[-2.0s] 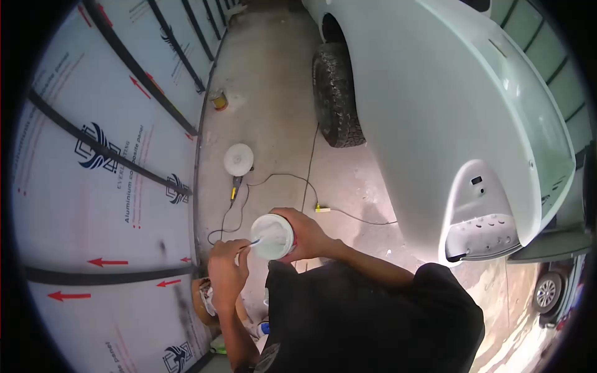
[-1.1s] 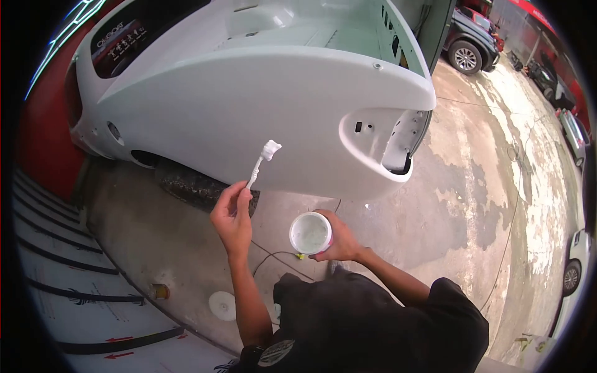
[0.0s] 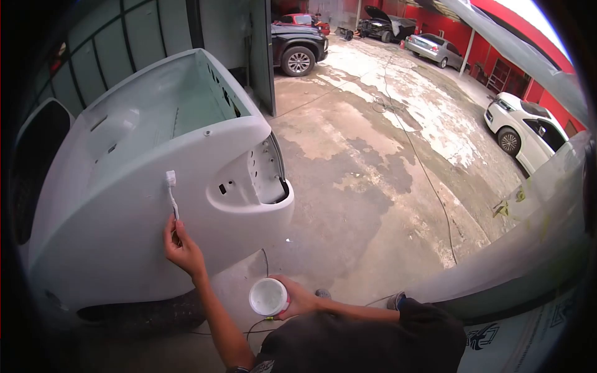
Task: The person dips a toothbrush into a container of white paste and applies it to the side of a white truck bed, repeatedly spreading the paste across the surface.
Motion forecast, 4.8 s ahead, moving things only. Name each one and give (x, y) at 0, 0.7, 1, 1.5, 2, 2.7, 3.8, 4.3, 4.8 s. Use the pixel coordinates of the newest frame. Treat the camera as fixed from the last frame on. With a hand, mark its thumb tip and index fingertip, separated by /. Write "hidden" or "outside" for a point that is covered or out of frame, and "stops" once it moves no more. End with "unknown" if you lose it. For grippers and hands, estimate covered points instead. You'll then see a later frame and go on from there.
white toothbrush with purple grip: (174, 202) (218, 171) (246, 159) (258, 129) (271, 143) (251, 171) (141, 186) (221, 175) (228, 160)
white paste tub with red label: (269, 297) (307, 260) (313, 253) (312, 255) (314, 249) (293, 262) (282, 290) stops
left hand: (176, 222)/(171, 215) (229, 186)/(223, 180) (249, 176)/(246, 168) (254, 147)/(250, 137) (265, 160)/(265, 152) (234, 189)/(235, 180) (147, 204)/(144, 197) (206, 198)/(204, 188) (224, 183)/(222, 172)
right hand: (277, 317)/(269, 278) (318, 278)/(301, 244) (323, 272)/(307, 240) (324, 271)/(307, 241) (323, 266)/(309, 234) (297, 283)/(291, 250) (291, 309)/(277, 275) stops

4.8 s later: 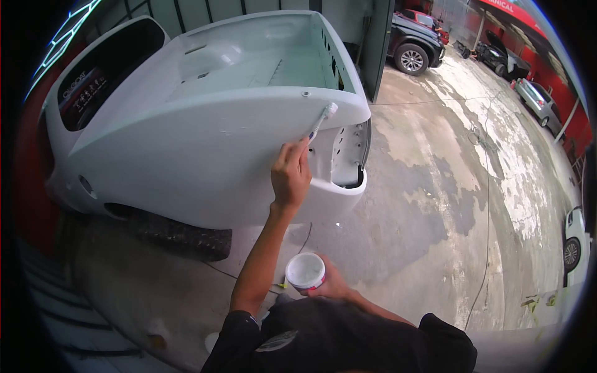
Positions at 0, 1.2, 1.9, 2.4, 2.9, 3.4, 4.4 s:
white toothbrush with purple grip: (317, 128) (278, 157) (295, 147) (237, 140) (307, 142) (270, 146) (317, 140)
left hand: (304, 149)/(307, 137) (256, 171)/(254, 162) (272, 162)/(271, 152) (241, 158)/(237, 149) (293, 159)/(294, 150) (268, 167)/(266, 157) (313, 158)/(311, 149)
right hand: (304, 293)/(310, 256) (300, 292)/(304, 256) (301, 287)/(308, 251) (296, 288)/(303, 252) (297, 288)/(305, 253) (300, 286)/(309, 252) (311, 284)/(320, 249)

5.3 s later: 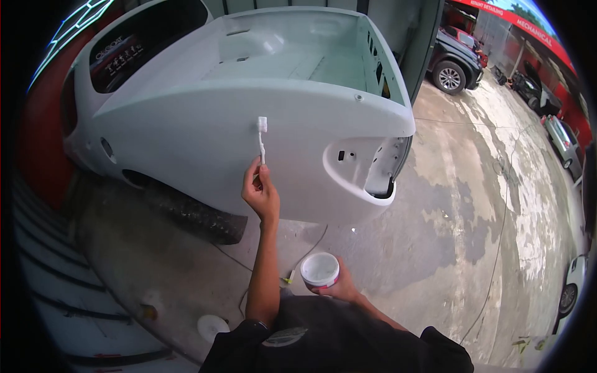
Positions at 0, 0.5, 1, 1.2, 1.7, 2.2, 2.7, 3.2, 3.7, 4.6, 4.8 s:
white toothbrush with purple grip: (261, 148) (324, 153) (253, 116) (315, 127) (268, 96) (242, 94) (291, 96) (236, 105) (299, 142) (315, 161) (266, 151)
left hand: (265, 166)/(263, 160) (302, 166)/(301, 156) (257, 135)/(254, 125) (298, 144)/(300, 133) (254, 106)/(258, 101) (235, 106)/(236, 105) (271, 108)/(273, 107) (235, 123)/(236, 114) (279, 159)/(281, 149) (305, 176)/(307, 171) (273, 169)/(272, 162)

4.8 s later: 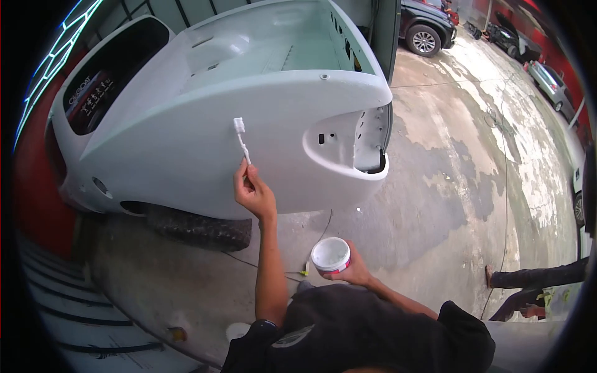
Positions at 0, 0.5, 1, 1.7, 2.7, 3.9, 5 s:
white toothbrush with purple grip: (245, 151) (275, 153) (242, 138) (279, 132) (221, 166) (281, 163) (262, 172)
left hand: (257, 167)/(254, 161) (269, 171)/(267, 164) (239, 157)/(237, 148) (272, 154)/(270, 142) (230, 180)/(225, 175) (277, 178)/(274, 170) (260, 184)/(257, 177)
right hand: (325, 277)/(336, 242) (322, 279)/(332, 243) (319, 276)/(330, 243) (315, 279)/(324, 246) (315, 278)/(325, 244) (317, 278)/(328, 244) (323, 278)/(331, 245)

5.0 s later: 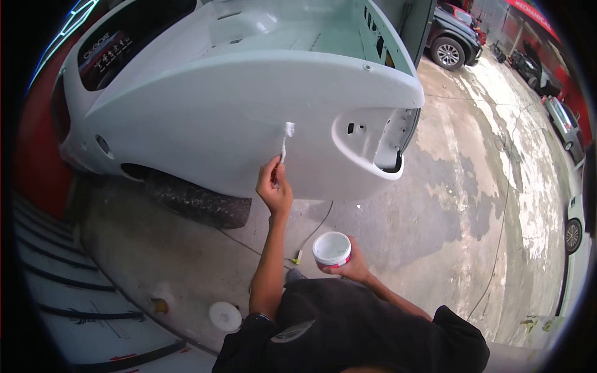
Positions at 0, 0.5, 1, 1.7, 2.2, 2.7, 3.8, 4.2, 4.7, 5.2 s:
white toothbrush with purple grip: (284, 151) (269, 154) (325, 160) (272, 143) (280, 127) (260, 111) (245, 168) (313, 172) (296, 166) (296, 165)
white paste tub with red label: (332, 250) (329, 250) (334, 252) (337, 254) (338, 254) (339, 253) (361, 243) (369, 248) (349, 257) (333, 279)
left hand: (280, 163)/(277, 155) (277, 166)/(273, 158) (313, 172)/(315, 165) (272, 157)/(269, 150) (277, 144)/(276, 134) (257, 130)/(255, 119) (250, 177)/(245, 170) (303, 182)/(297, 173) (287, 175)/(284, 171) (287, 174)/(285, 166)
right hand: (325, 269)/(337, 237) (322, 270)/(335, 237) (326, 270)/(340, 238) (328, 273)/(343, 241) (330, 272)/(345, 241) (331, 270)/(346, 240) (356, 262)/(365, 231) (364, 266)/(371, 234) (340, 276)/(352, 245) (320, 296)/(339, 267)

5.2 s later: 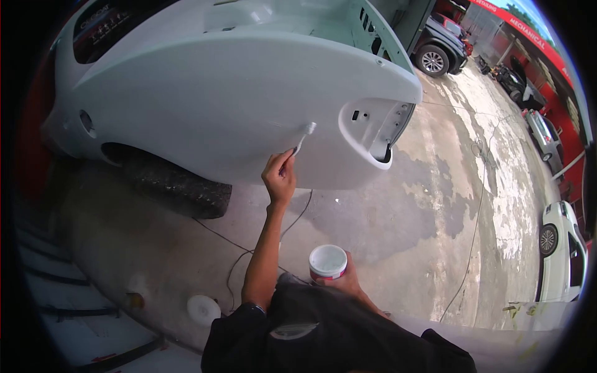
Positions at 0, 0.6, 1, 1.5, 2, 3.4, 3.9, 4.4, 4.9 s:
white toothbrush with purple grip: (298, 146) (294, 141) (321, 249) (349, 260) (353, 245) (300, 156) (298, 157) (320, 160) (373, 188)
white paste tub with red label: (328, 263) (333, 266) (335, 253) (356, 254) (360, 245) (308, 237) (316, 233) stops
left hand: (289, 155)/(287, 147) (280, 150)/(281, 144) (307, 246)/(311, 244) (346, 260)/(347, 258) (342, 246)/(345, 243) (290, 163)/(289, 155) (301, 159)/(300, 153) (313, 166)/(313, 161) (365, 190)/(369, 188)
right hand: (318, 280)/(333, 251) (317, 282)/(340, 256) (324, 271)/(349, 239) (346, 273)/(368, 241) (352, 264)/(368, 230) (303, 247)/(312, 229) (310, 240)/(320, 228) stops

